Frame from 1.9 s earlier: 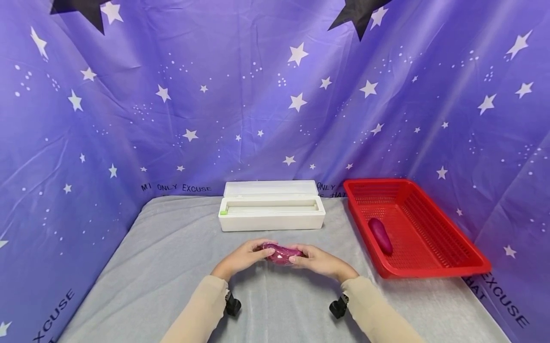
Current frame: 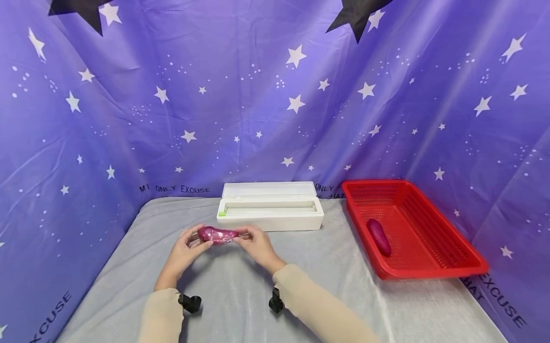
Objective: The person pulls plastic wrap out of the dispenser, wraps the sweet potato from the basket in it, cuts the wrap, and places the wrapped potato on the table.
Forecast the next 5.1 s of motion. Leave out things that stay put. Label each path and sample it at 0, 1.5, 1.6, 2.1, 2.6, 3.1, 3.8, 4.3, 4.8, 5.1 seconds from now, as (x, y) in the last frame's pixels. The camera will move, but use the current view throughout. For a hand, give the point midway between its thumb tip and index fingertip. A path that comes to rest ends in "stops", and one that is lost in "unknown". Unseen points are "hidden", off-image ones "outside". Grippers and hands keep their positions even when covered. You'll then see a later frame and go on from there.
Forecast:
purple sweet potato: (217, 234) (188, 240) (187, 239) (188, 239) (188, 240) (180, 238) stops
left hand: (210, 234) (182, 239) (181, 239) (181, 240) (179, 238) (190, 224) (230, 213) (236, 211) stops
right hand: (237, 237) (211, 249) (210, 250) (213, 247) (229, 242) (254, 227) (301, 211) (311, 209) stops

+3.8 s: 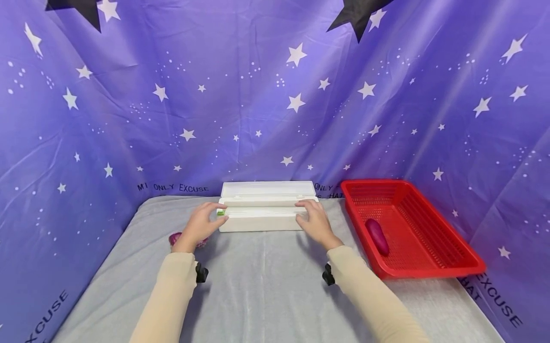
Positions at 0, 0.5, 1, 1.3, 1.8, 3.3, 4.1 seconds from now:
clear plastic wrap sheet: hidden hidden (269, 210) (270, 210) (270, 208) (271, 200) (271, 193)
left hand: (229, 213) (235, 210) (235, 212) (235, 212) (234, 210) (231, 194) (229, 185)
right hand: (300, 210) (310, 209) (313, 211) (314, 211) (315, 209) (322, 192) (327, 183)

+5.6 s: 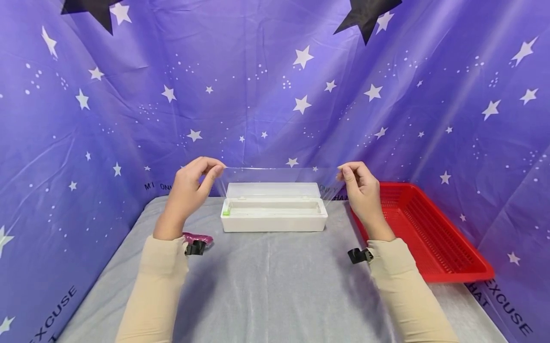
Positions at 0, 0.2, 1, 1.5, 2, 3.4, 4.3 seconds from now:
clear plastic wrap sheet: (278, 185) (279, 184) (281, 190) (281, 200) (280, 215) (278, 257) (277, 267)
left hand: (224, 169) (223, 167) (229, 174) (235, 187) (238, 202) (238, 281) (236, 298)
right hand: (347, 168) (349, 167) (350, 175) (345, 183) (341, 198) (329, 282) (328, 297)

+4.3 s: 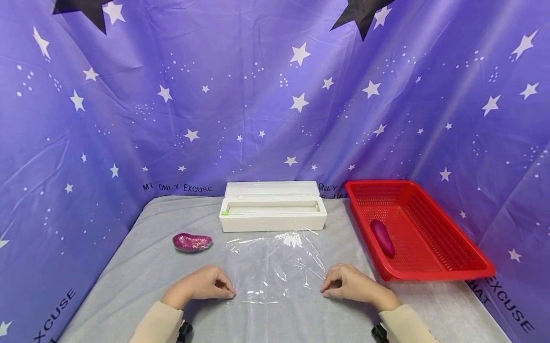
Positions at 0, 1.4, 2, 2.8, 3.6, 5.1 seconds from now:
purple sweet potato: (382, 238) (382, 238) (382, 238) (383, 239) (385, 237) (336, 229)
left hand: (235, 299) (254, 254) (270, 251) (286, 254) (305, 250) (329, 224)
right hand: (327, 296) (363, 229) (384, 219) (390, 229) (388, 235) (342, 228)

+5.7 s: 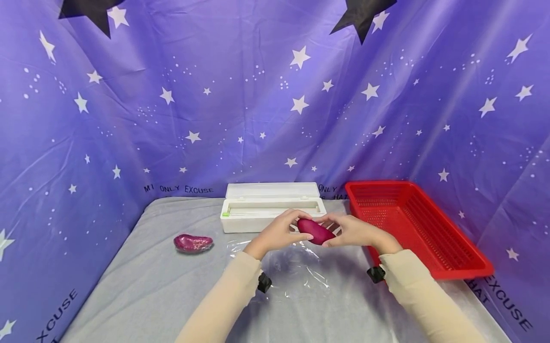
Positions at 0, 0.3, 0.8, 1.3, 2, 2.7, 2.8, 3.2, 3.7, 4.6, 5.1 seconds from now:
purple sweet potato: (315, 232) (308, 230) (300, 235) (288, 251) (278, 277) (279, 284) (279, 284) (279, 284) stops
clear plastic wrap sheet: (279, 269) (279, 269) (279, 269) (279, 269) (279, 269) (279, 269) (279, 269) (279, 269) (278, 264) (277, 260) (277, 255)
left hand: (317, 229) (306, 227) (296, 233) (282, 250) (272, 279) (271, 284) (268, 282) (257, 295) (259, 301) (264, 282) (264, 274)
right hand: (324, 236) (323, 237) (317, 242) (305, 258) (296, 282) (297, 287) (300, 286) (311, 298) (310, 301) (305, 283) (305, 279)

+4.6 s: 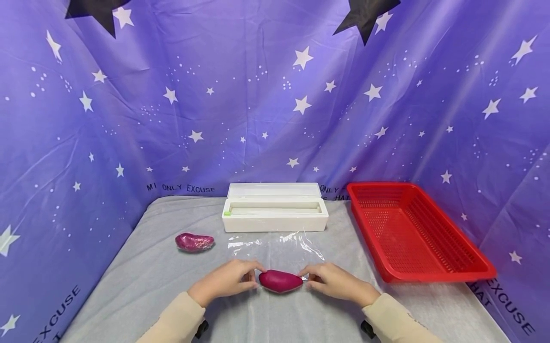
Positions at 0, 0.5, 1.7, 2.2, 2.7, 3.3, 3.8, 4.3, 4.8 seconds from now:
purple sweet potato: (280, 281) (280, 279) (281, 275) (282, 274) (279, 271) (279, 264) (277, 257) (278, 249) (281, 247)
clear plastic wrap sheet: (278, 259) (278, 254) (280, 252) (280, 251) (278, 250) (278, 247) (278, 243) (279, 239) (281, 238)
left hand: (265, 282) (264, 274) (280, 273) (282, 275) (279, 276) (273, 267) (272, 255) (272, 246) (283, 247)
right hand: (306, 284) (306, 279) (304, 277) (311, 267) (291, 275) (289, 267) (290, 256) (290, 245) (291, 240)

